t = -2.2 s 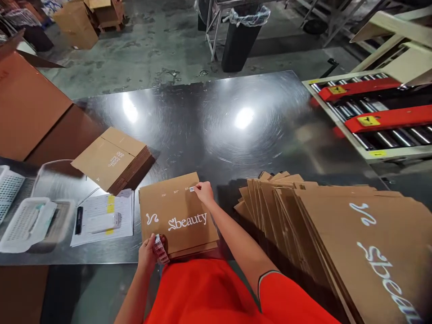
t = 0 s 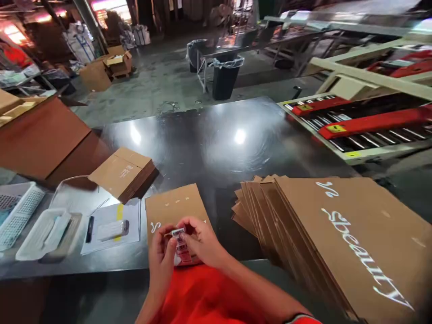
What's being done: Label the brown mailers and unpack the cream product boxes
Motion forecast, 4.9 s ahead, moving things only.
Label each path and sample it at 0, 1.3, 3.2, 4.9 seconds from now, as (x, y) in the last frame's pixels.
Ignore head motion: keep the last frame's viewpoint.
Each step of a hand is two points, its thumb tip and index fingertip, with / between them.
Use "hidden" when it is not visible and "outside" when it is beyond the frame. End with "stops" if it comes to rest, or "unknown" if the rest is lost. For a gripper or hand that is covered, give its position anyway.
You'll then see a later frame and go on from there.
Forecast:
strip of barcode labels: (182, 247) (168, 251) (170, 241) (166, 248)
brown Sbeauty mailer: (177, 214) (177, 214) (395, 240) (364, 242)
small barcode sticker: (178, 232) (194, 199) outside hidden
left hand: (176, 235)/(177, 232) (163, 235)/(164, 240) (160, 220)/(161, 222) (163, 230)/(163, 242)
right hand: (179, 238)/(177, 232) (197, 199)/(195, 202) outside (195, 200)/(194, 202)

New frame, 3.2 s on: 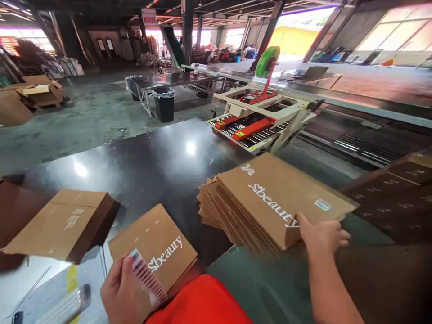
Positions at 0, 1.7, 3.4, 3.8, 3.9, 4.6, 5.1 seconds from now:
strip of barcode labels: (146, 274) (146, 289) (136, 291) (146, 283) (154, 281) (155, 269) (150, 285)
brown Sbeauty mailer: (282, 195) (275, 203) (275, 203) hidden hidden hidden hidden
brown Sbeauty mailer: (154, 251) (154, 251) (156, 249) (280, 199) (273, 201) stops
small barcode sticker: (323, 205) hidden (312, 205) hidden hidden hidden hidden
small barcode sticker: hidden (163, 220) (159, 213) (326, 205) (319, 212) hidden hidden
small barcode sticker: hidden hidden hidden hidden hidden (147, 257) (164, 222)
left hand: (130, 256)/(132, 257) (137, 269)/(141, 284) (133, 265)/(133, 274) (130, 260)/(131, 265) (142, 257)/(142, 262) (149, 260)/(153, 272) unknown
right hand: (304, 204)/(326, 199) (165, 219)/(166, 221) (174, 227)/(173, 218) (309, 205)/(330, 206) (280, 207)/(294, 205) (148, 260)/(153, 260) (166, 220)/(167, 223)

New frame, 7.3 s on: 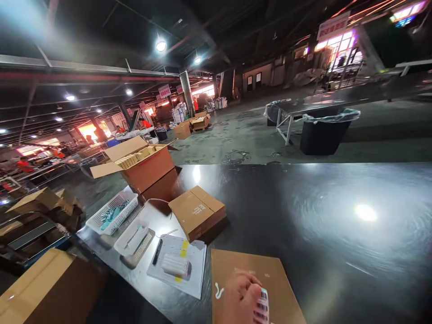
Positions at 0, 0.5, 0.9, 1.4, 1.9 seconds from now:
strip of barcode labels: (261, 307) outside outside outside outside
small barcode sticker: hidden hidden (263, 311) (267, 291) (274, 285)
left hand: (255, 281)/(258, 296) (264, 300)/(271, 316) (267, 320)/outside (259, 313)/outside (235, 304)/outside

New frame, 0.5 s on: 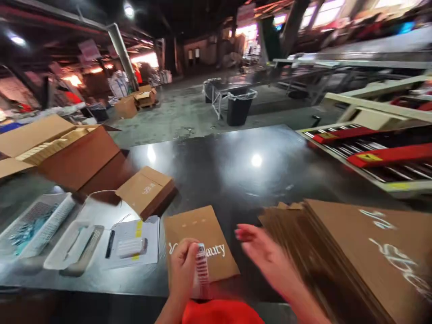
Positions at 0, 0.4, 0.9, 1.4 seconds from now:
strip of barcode labels: (202, 267) (201, 269) (201, 273) (188, 278)
small barcode sticker: hidden (197, 251) (203, 233) (211, 225)
left hand: (196, 243)/(202, 251) (198, 256)/(197, 259) (197, 252)/(191, 272) (184, 253)/(186, 267)
right hand: (225, 250)/(223, 237) (198, 254)/(199, 251) (206, 232)/(206, 236) (214, 224)/(213, 227)

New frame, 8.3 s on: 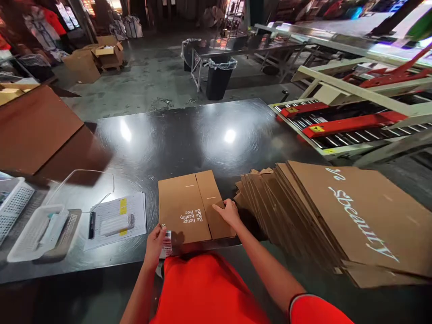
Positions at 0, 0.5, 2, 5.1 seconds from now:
strip of barcode labels: (167, 243) (145, 243) (161, 246) (159, 241)
bunch of flat brown mailers: hidden (197, 175) (269, 138) (228, 181)
left hand: (168, 226)/(169, 225) (129, 217)/(136, 215) (157, 229)/(163, 229) (157, 221)/(162, 223)
right hand: (214, 205)/(220, 204) (226, 183)/(228, 184) (249, 183)/(243, 182) (250, 194)/(250, 192)

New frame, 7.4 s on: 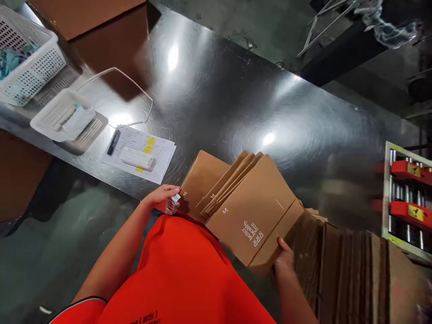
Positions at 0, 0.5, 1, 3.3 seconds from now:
bunch of flat brown mailers: (252, 212) (296, 188) (236, 198) (241, 206)
left hand: (182, 190)/(184, 194) (180, 192)/(181, 192) (190, 187)/(187, 191) (185, 188)/(187, 190)
right hand: (273, 236)/(272, 234) (290, 228)/(278, 218) (261, 217)/(257, 215) (270, 228)/(266, 227)

